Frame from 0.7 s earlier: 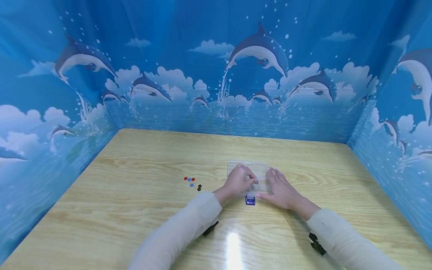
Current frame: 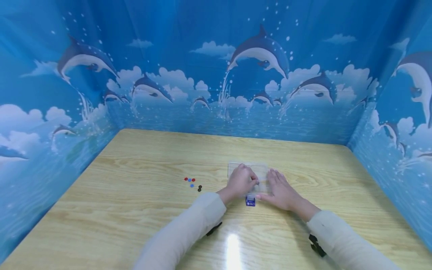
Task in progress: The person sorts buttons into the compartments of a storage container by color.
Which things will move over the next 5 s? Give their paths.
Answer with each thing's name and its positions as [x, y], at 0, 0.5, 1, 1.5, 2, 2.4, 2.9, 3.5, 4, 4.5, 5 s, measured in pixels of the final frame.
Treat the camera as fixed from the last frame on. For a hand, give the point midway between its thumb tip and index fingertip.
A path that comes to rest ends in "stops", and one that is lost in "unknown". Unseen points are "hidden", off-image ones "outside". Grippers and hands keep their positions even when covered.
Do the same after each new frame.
left hand: [258, 182] [257, 181] [250, 179] [242, 179] [234, 178] [228, 177] [221, 177] [212, 177] [207, 179] [203, 184] [201, 186]

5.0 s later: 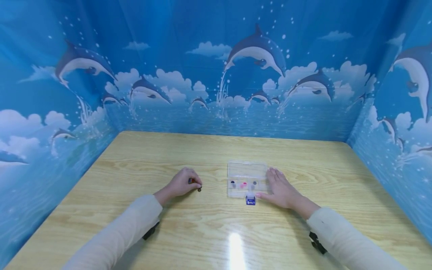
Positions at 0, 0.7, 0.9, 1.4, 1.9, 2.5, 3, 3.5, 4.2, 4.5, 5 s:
dark brown button: [200, 187] [201, 186] [202, 186] [202, 185] [203, 184] [206, 182] [209, 181] [215, 180] [222, 180] [225, 180] [230, 180]
left hand: [201, 186] [201, 185] [202, 185] [202, 186] [203, 184] [205, 181] [207, 180] [214, 179] [220, 179] [223, 179] [228, 179]

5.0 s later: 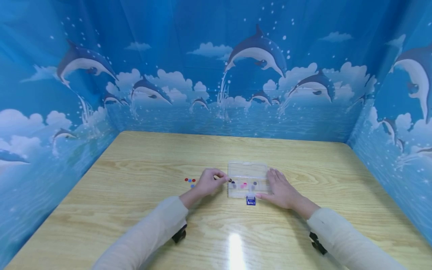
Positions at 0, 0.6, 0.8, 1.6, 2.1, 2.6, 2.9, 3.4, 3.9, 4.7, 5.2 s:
dark brown button: [230, 180] [236, 182] [238, 184] [237, 190] stops
left hand: [228, 179] [234, 182] [235, 184] [238, 187] [234, 183] [228, 178] [225, 176] [219, 176] [214, 176] [204, 180] [201, 184]

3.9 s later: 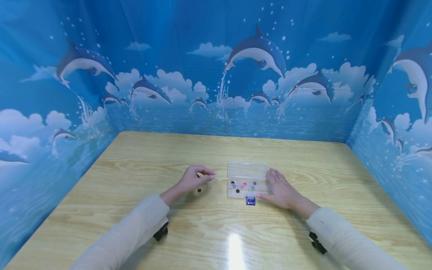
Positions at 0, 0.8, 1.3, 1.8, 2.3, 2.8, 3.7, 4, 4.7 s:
dark brown button: [199, 191] [199, 191] [199, 191] [199, 191] [200, 191] [200, 191] [202, 188] [203, 185] [208, 183]
left hand: [214, 176] [203, 180] [200, 185] [199, 188] [199, 190] [199, 191] [201, 188] [202, 186] [205, 184]

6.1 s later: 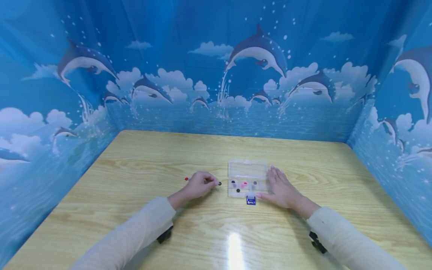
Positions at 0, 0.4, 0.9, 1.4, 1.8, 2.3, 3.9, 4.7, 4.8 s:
dark brown button: [219, 184] [222, 184] [225, 184] [231, 183] [234, 184] [238, 187] stops
left hand: [217, 184] [219, 184] [222, 184] [228, 184] [232, 184] [235, 188] [224, 182] [216, 179] [216, 179]

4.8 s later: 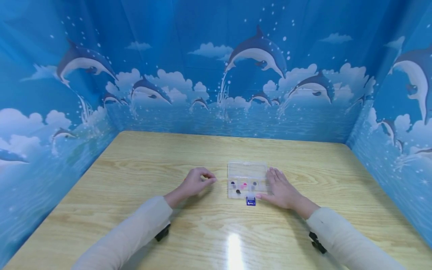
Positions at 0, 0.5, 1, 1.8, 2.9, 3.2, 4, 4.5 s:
left hand: [216, 180] [209, 177] [202, 175] [194, 181] [193, 185] [192, 186] [193, 185] [195, 183]

